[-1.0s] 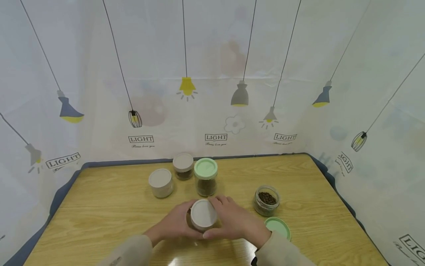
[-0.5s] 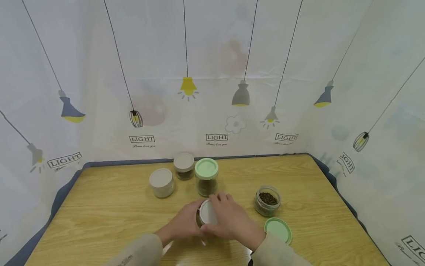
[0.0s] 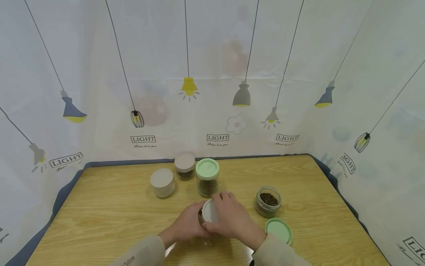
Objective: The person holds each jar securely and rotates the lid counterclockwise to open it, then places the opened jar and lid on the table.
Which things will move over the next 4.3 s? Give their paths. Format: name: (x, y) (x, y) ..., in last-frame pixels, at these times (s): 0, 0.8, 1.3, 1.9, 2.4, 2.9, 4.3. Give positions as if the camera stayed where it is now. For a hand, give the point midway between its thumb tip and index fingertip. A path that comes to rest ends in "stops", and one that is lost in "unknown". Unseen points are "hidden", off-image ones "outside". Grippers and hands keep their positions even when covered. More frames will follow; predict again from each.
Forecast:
right hand: (209, 206) (210, 208) (212, 215) (210, 203) (212, 210) (213, 213) (213, 208)

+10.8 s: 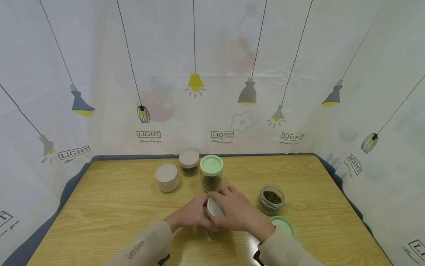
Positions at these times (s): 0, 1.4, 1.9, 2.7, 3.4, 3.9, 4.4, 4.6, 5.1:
clear jar of dark beans: (209, 215) (209, 215) (209, 212) (209, 215) (210, 216) (212, 217) (219, 211) (222, 209) (228, 208)
white screw lid: (216, 208) (215, 208) (215, 205) (215, 207) (216, 206) (218, 204) (230, 201) (238, 201) (251, 204)
left hand: (221, 207) (222, 207) (223, 208) (223, 208) (222, 209) (222, 210) (224, 206) (226, 205) (229, 203)
right hand: (211, 202) (212, 204) (209, 196) (212, 203) (212, 202) (213, 199) (225, 196) (231, 196) (242, 198)

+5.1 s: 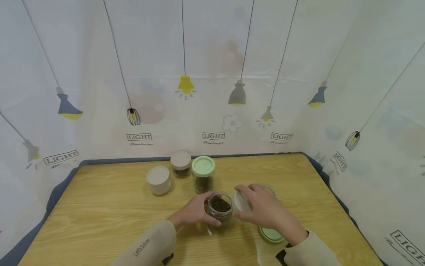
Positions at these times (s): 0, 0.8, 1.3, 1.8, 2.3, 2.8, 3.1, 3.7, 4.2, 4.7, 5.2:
clear jar of dark beans: (220, 208) (225, 204) (229, 200) (232, 197) stops
white screw lid: (242, 202) (251, 227) (247, 235) (240, 237) (240, 236) (237, 238) stops
left hand: (221, 203) (226, 199) (231, 196) (234, 193) (234, 192) (235, 196) (235, 196) (227, 196) (207, 208) (175, 206) (151, 200)
right hand: (234, 197) (242, 221) (242, 231) (238, 231) (239, 231) (246, 226) (245, 226) (244, 225) (232, 221) (209, 220) (197, 220)

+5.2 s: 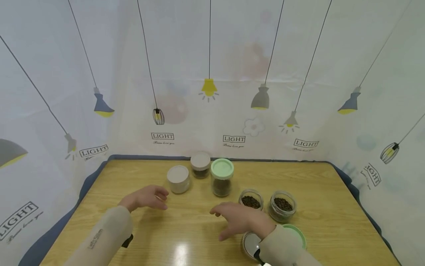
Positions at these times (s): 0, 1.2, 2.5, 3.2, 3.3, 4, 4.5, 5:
clear jar with white contents: (179, 185) (179, 185) (182, 186) (182, 192) (183, 194) (200, 209) (218, 218) (217, 219)
white screw lid: (178, 174) (178, 175) (181, 176) (181, 180) (183, 182) (200, 197) (218, 206) (222, 209)
left hand: (171, 197) (183, 182) (185, 180) (185, 185) (187, 187) (203, 199) (220, 208) (226, 210)
right hand: (214, 222) (213, 224) (214, 225) (214, 223) (214, 223) (223, 212) (229, 205) (220, 207)

